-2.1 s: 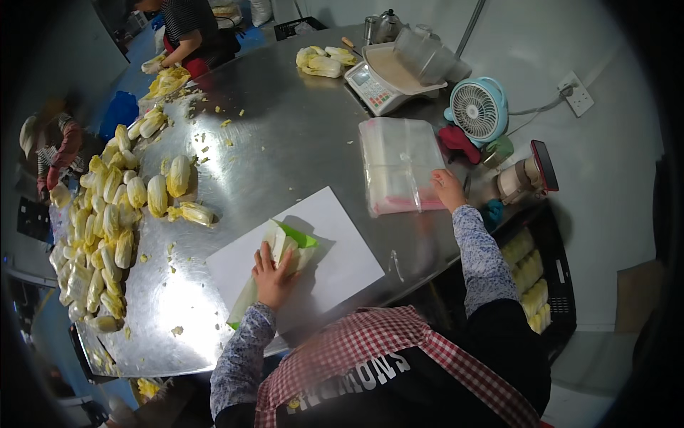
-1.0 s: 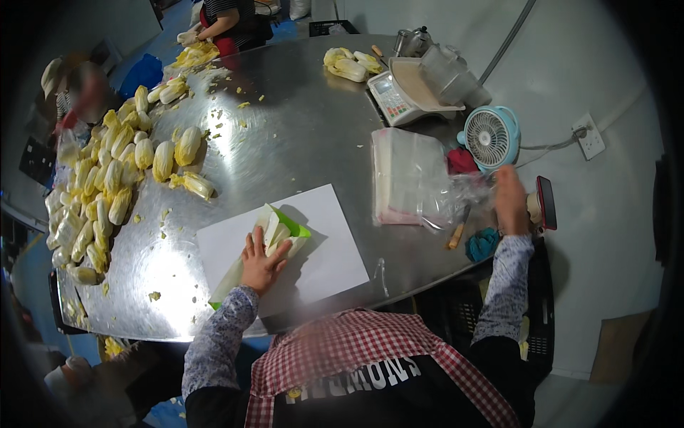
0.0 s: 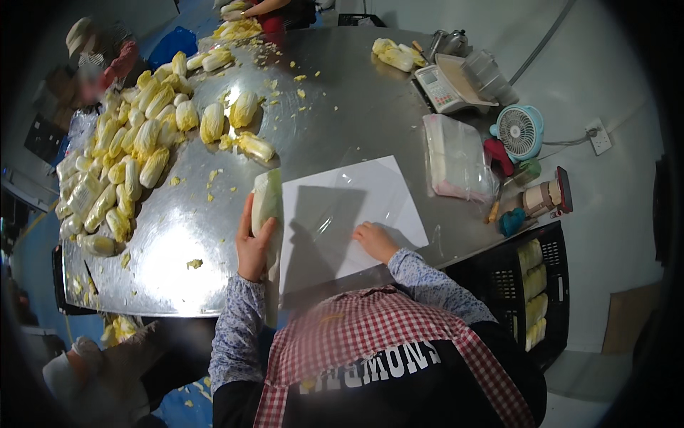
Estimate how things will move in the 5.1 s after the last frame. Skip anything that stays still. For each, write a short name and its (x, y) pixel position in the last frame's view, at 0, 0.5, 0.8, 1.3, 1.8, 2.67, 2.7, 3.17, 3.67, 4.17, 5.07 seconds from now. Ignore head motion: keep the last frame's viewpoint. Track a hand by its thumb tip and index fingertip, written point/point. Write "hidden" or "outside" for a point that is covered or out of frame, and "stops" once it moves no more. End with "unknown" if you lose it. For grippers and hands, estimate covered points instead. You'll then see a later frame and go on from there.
green printed plastic wrapping sheet: (269, 230) (305, 273) (308, 255) (304, 238) (313, 213) (321, 213) (322, 213) (332, 216) (308, 253) (386, 211) (324, 71)
clear plastic bag: (347, 209) (347, 209) (350, 200) (351, 182) (335, 152) (327, 193) (328, 195) (344, 211) (332, 246) (372, 222) (375, 209)
bunch of three baby cabbages: (333, 218) (333, 257) (332, 234) hidden hidden hidden hidden hidden hidden (382, 218) (372, 229)
left hand: (273, 222)/(255, 196) (323, 293)/(339, 263) (326, 267)/(340, 239) (330, 247)/(328, 224) (323, 217)/(314, 196) (302, 184)/(333, 184) (304, 183)/(334, 183) (327, 190)/(346, 184) (347, 233)/(360, 215) (395, 202)/(373, 193) (306, 53)/(307, 43)
right hand: (354, 236)/(358, 235) (361, 232)/(356, 222) (367, 233)/(358, 219) (322, 220)/(315, 208) (298, 210)/(297, 199) (314, 245)/(301, 231) (311, 252)/(298, 238) (310, 283)/(297, 266) (358, 237)/(359, 187) (376, 239)/(377, 207) (389, 202)/(382, 210)

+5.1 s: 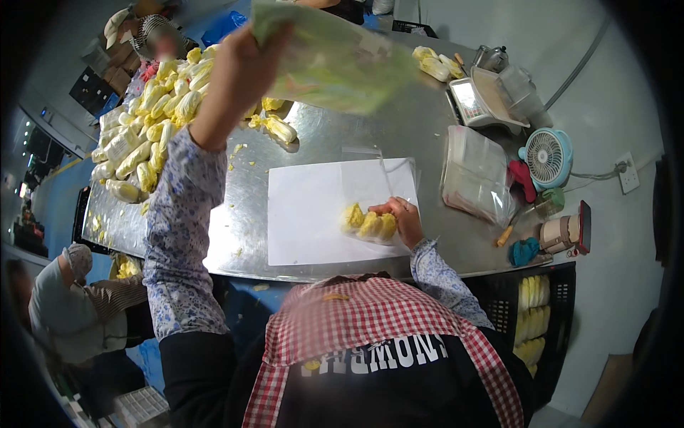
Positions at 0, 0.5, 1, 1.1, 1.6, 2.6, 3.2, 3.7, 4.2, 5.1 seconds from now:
green printed plastic wrapping sheet: (326, 62) (349, 207) (339, 203) stops
clear plastic bag: (376, 205) (432, 216) (371, 198) (371, 200) (376, 208) (376, 219) (393, 219) (379, 204) (367, 200) (359, 198)
bunch of three baby cabbages: (370, 224) (430, 219) (374, 193) (373, 195) (380, 203) (380, 217) (396, 218) (383, 200) (374, 196) (347, 191)
small pale baby cabbage: (295, 73) (295, 73) (295, 73) (295, 73) (295, 73) hidden (288, 86) (271, 169) (300, 194) hidden
slender baby cabbage with ragged yellow tip: (278, 129) (278, 129) (278, 129) (278, 129) (288, 131) hidden hidden (242, 150) stops
left hand: (296, 44)/(301, 36) (294, 229)/(320, 232) (282, 184)/(295, 180) (272, 156)/(284, 148) (284, 138)/(282, 126) (308, 84)/(316, 70) (295, 90)/(281, 81) (275, 174)/(262, 169) (294, 195)/(299, 192) (362, 211)/(365, 199)
right hand: (391, 200)/(384, 208) (469, 176)/(454, 189) (356, 234)/(357, 215) (349, 238)/(354, 218) (342, 235)/(346, 227) (336, 246)/(335, 240) (355, 249)/(356, 244) (345, 222)/(349, 220) (339, 217)/(341, 210) (339, 209)/(337, 204)

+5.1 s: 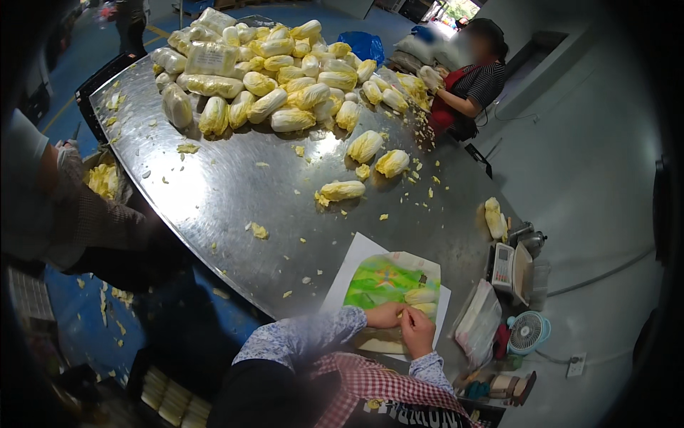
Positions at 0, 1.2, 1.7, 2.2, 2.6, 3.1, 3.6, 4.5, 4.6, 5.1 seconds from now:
clear plastic bag: (417, 308) (406, 313) (407, 310) (413, 305) (411, 304) (406, 311) (402, 316) (396, 307) stops
bunch of three baby cabbages: (422, 303) (412, 304) (413, 302) (418, 296) (415, 296) (417, 300) (409, 304) (402, 293) stops
small pale baby cabbage: hidden (410, 317) (415, 317) (414, 316) (414, 315) (414, 314) (415, 314) (413, 300) stops
left hand: (405, 315)/(411, 306) (397, 324)/(403, 310) (398, 325)/(411, 314) (402, 323)/(417, 313) (392, 320)/(413, 308) (356, 251)/(362, 242) (381, 291)/(376, 293) (349, 340)/(350, 347) stops
right hand: (405, 312)/(406, 307) (416, 312)/(420, 320) (415, 310)/(418, 314) (414, 312)/(426, 303) (416, 311)/(429, 298) (416, 333)/(400, 336) (411, 338)/(405, 335) (349, 350)/(354, 347) (348, 351)/(353, 348) (354, 400)/(357, 397)

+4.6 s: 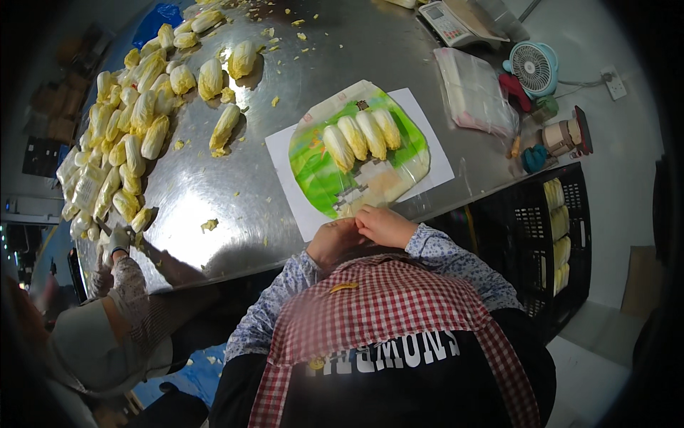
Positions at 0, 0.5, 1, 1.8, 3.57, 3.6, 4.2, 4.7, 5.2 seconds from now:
clear plastic bag: (363, 155) (363, 153) (364, 150) (359, 146) (353, 162) (353, 161) (349, 159) (354, 157) (355, 157)
bunch of three baby cabbages: (356, 139) (355, 140) (354, 138) (351, 145) (354, 162) (354, 161) (350, 159) (355, 156) (357, 157)
left hand: (354, 221)/(365, 224) (354, 218)/(363, 221) (336, 204)/(350, 181) (325, 159)/(326, 166) (342, 166)/(337, 140) (342, 165)/(336, 140) (338, 163)/(330, 140) (343, 160)/(335, 138) (345, 159)/(335, 137)
right hand: (361, 230)/(363, 225) (422, 259)/(423, 254) (432, 186)/(431, 161) (395, 148)/(394, 154) (558, 127)/(564, 125) (570, 135)/(577, 134) (578, 146)/(583, 145) (585, 154)/(587, 152) (555, 139)/(559, 135)

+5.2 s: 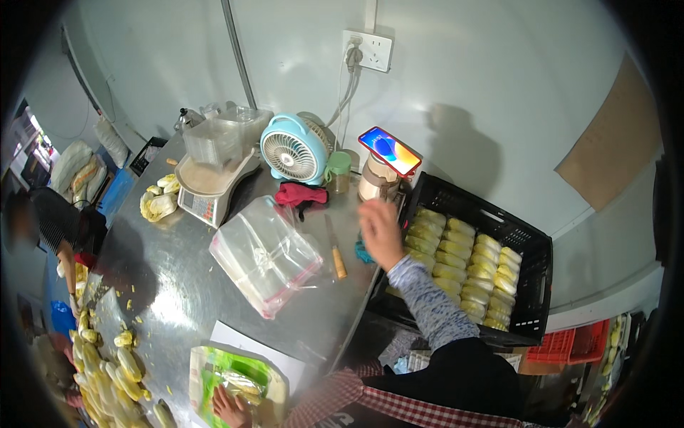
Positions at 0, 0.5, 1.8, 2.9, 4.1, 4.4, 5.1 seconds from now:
clear plastic bag: (242, 387) (239, 393) (242, 383) (322, 339) (328, 310) (385, 312) (461, 275)
bunch of three baby cabbages: (243, 385) hidden (237, 387) (319, 342) (326, 305) (383, 302) (461, 270)
small pale baby cabbage: hidden hidden hidden hidden hidden (384, 324) (459, 282)
left hand: (236, 396)/(217, 386) (241, 395)/(220, 386) (266, 404)/(249, 392) (350, 368)/(317, 342) (334, 335)/(314, 318) (350, 337)/(333, 306) (336, 367)/(336, 360)
right hand: (362, 222)/(362, 212) (227, 405)/(215, 396) (230, 363)/(233, 362) (345, 353)/(357, 319) (345, 331)/(358, 293) (404, 307)/(402, 286) (473, 268)/(482, 267)

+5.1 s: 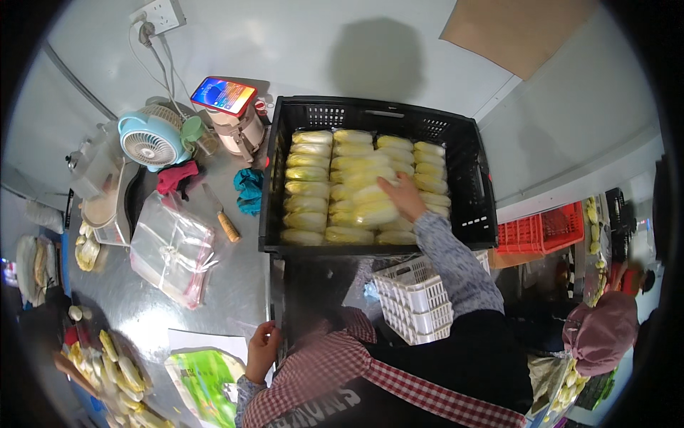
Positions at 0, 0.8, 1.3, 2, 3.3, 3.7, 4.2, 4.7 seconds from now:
clear plastic bag: (369, 190) (308, 155) (308, 155) (308, 155) (308, 155) (308, 155) (308, 155) hidden
bunch of three baby cabbages: (367, 184) (305, 145) (305, 145) (305, 145) hidden hidden hidden hidden
small pale baby cabbage: (372, 198) (304, 156) (304, 156) (304, 156) hidden hidden hidden hidden
sealed pack of baby cabbages: (436, 205) (436, 205) (431, 221) (404, 198) (204, 407) (205, 418) (185, 412) outside
left hand: (275, 332)/(274, 324) (263, 348)/(261, 340) (269, 343)/(267, 336) (259, 341)/(255, 332) (204, 378)/(181, 372) (190, 398)/(180, 387) (231, 396)/(191, 406) outside/(206, 416)
right hand: (378, 179)/(395, 173) (376, 173)/(377, 162) (435, 199)/(444, 216) (413, 201)/(411, 181) (231, 375)/(212, 346) (229, 385)/(211, 357) (208, 392)/(199, 377) (190, 425)/(173, 419)

